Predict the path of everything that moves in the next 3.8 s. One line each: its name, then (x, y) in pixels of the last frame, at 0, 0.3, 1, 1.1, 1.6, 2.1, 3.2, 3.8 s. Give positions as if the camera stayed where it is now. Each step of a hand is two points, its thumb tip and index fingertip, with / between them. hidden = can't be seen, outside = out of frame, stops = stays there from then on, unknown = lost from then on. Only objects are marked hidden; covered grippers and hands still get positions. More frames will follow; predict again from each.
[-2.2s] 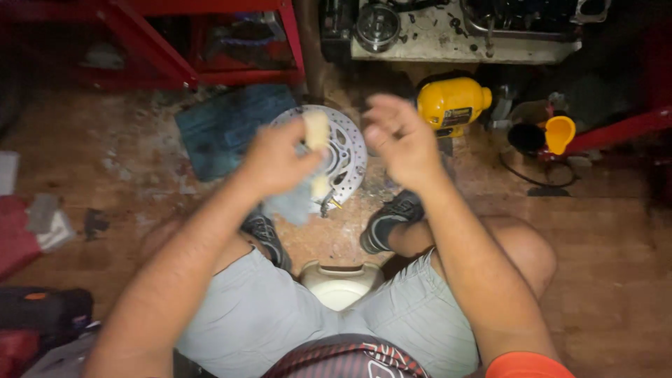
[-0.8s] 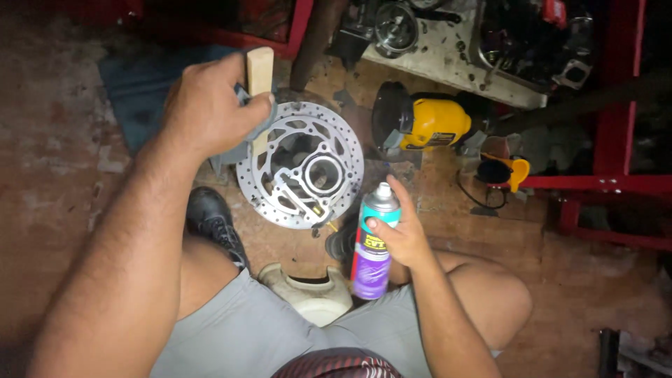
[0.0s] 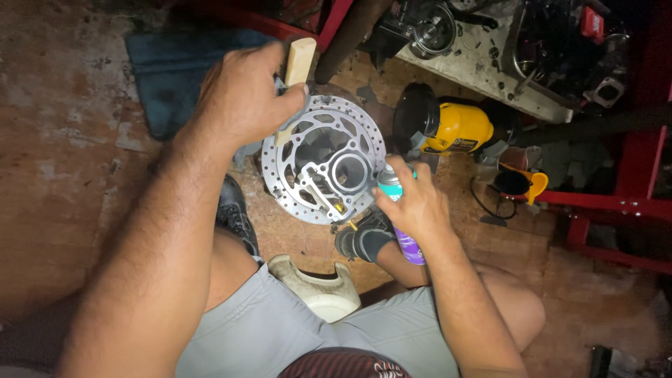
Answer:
wooden-handled wire brush: (292, 92) (291, 93) (292, 92) (292, 92) (293, 92) (296, 96) (431, 132) (413, 151)
grey rag: (255, 142) (251, 148) (245, 151) (246, 150) (247, 150) (248, 151) (375, 159) (269, 144)
teal and purple spray can: (402, 215) (412, 240) (395, 229) (394, 232) (414, 242) (410, 199) (406, 179) (406, 179)
left hand: (300, 88)/(279, 75) (299, 89)/(284, 71) (297, 90)/(282, 76) (298, 90)/(283, 73) (298, 93)/(279, 80) (304, 97)/(283, 80) (387, 158)/(383, 131) (334, 216)/(332, 146)
right hand: (376, 194)/(389, 161) (386, 220)/(399, 186) (365, 210)/(377, 175) (361, 218)/(372, 184) (388, 220)/(403, 190) (407, 185)/(449, 161) (432, 133)/(430, 122) (385, 175)/(372, 164)

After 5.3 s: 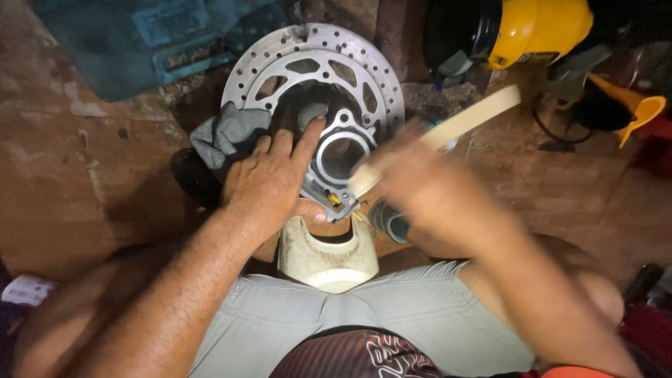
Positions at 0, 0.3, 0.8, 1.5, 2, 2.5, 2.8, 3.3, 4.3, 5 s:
wooden-handled wire brush: (434, 140) (432, 138) (406, 157) (428, 141) (445, 133) (411, 154) (420, 144) (400, 164) (449, 147) (467, 151)
right hand: (385, 179)/(370, 177) (381, 191)/(365, 185) (349, 205)/(334, 201) (372, 189)/(360, 179) (390, 173)/(372, 151) (351, 196)/(343, 196) (370, 185)/(361, 178) (343, 209)/(333, 200) (392, 173)/(379, 167) (392, 180)/(387, 168)

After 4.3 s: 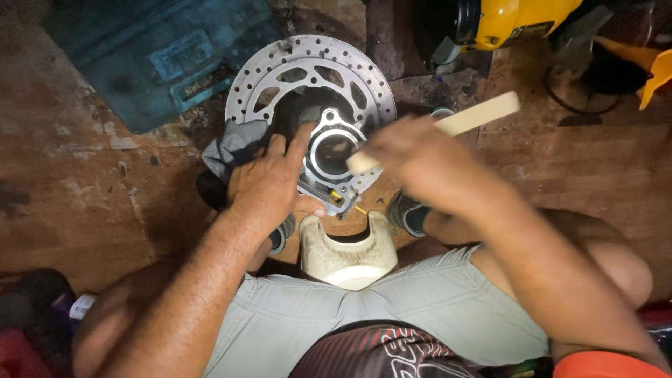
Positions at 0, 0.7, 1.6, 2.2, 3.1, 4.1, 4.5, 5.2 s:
wooden-handled wire brush: (439, 129) (453, 130) (431, 128) (439, 124) (404, 142) (405, 151) (417, 136) (428, 132)
right hand: (387, 162)/(372, 158) (385, 168)/(378, 157) (381, 164)/(364, 156) (389, 158)/(373, 154) (359, 184)/(343, 180) (355, 188)/(337, 183) (367, 178)/(347, 173) (368, 170)/(362, 166)

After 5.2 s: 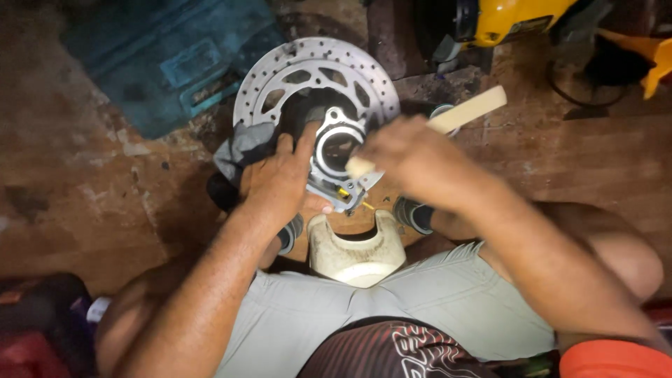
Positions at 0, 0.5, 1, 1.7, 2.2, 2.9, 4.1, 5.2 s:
wooden-handled wire brush: (432, 127) (413, 141) (453, 126) (392, 149) (429, 108) (403, 141) (401, 144) (448, 138)
grey rag: (244, 146) (245, 145) (249, 150) (243, 152) (242, 150) (243, 148) (241, 148) (251, 162)
left hand: (327, 211)/(314, 125) (329, 213)/(313, 128) (338, 213)/(316, 123) (327, 201)/(311, 137) (324, 200)/(312, 137) (320, 200)/(310, 139) (319, 199)/(306, 138) (264, 137)/(249, 123)
right hand: (374, 166)/(368, 162) (361, 182)/(344, 178) (393, 167)/(385, 163) (349, 205)/(340, 193) (380, 149)/(367, 140) (358, 191)/(343, 187) (362, 193)/(343, 192) (435, 119)/(437, 67)

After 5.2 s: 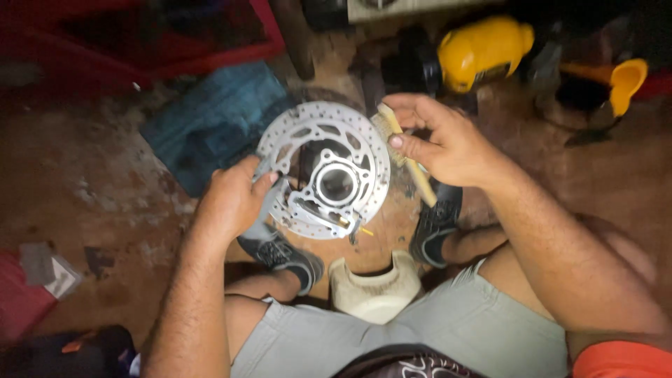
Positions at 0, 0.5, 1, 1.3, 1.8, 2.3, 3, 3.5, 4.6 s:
wooden-handled wire brush: (406, 155) (431, 200) (455, 198) (422, 202) (419, 219) (412, 201) (413, 198) (419, 194) (419, 194)
grey rag: (265, 196) (270, 194) (289, 213) (314, 183) (363, 176) (358, 195) (356, 178) (336, 178) (330, 182)
left hand: (273, 175)/(263, 168) (212, 141)/(237, 144) (208, 186)/(229, 183) (303, 174)/(298, 154) (360, 201)/(363, 180) (346, 202)/(338, 208) (368, 210)/(359, 188) (323, 186)/(326, 193) (328, 186)/(320, 198)
right hand: (392, 142)/(387, 106) (443, 151)/(432, 100) (460, 141)/(447, 125) (397, 162)/(392, 147) (372, 168)/(372, 170) (381, 162)/(380, 147) (382, 159)/(385, 143) (389, 155)/(393, 138) (399, 151)/(390, 145)

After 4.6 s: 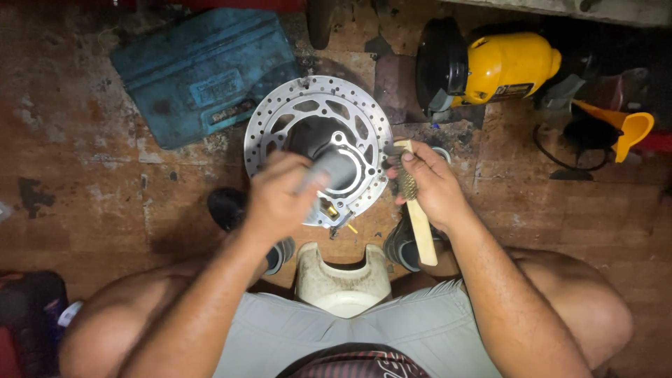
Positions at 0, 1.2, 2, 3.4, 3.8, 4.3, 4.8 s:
wooden-handled wire brush: (415, 204) (414, 190) (402, 167) (402, 164) (390, 203) (389, 195) (398, 185)
grey rag: (326, 172) (237, 130) (299, 149) (337, 182) (311, 138) (313, 137) (278, 150)
left hand: (322, 177)/(310, 187) (241, 132)/(232, 135) (306, 179)/(297, 152) (337, 195)/(346, 193) (294, 148)/(304, 141) (290, 149)/(300, 143) (269, 148)/(265, 156)
right hand: (405, 155)/(396, 145) (418, 152)/(415, 140) (390, 170)/(394, 146) (395, 166)/(393, 143) (376, 213)/(360, 186) (381, 210)/(367, 182) (388, 190)/(381, 167)

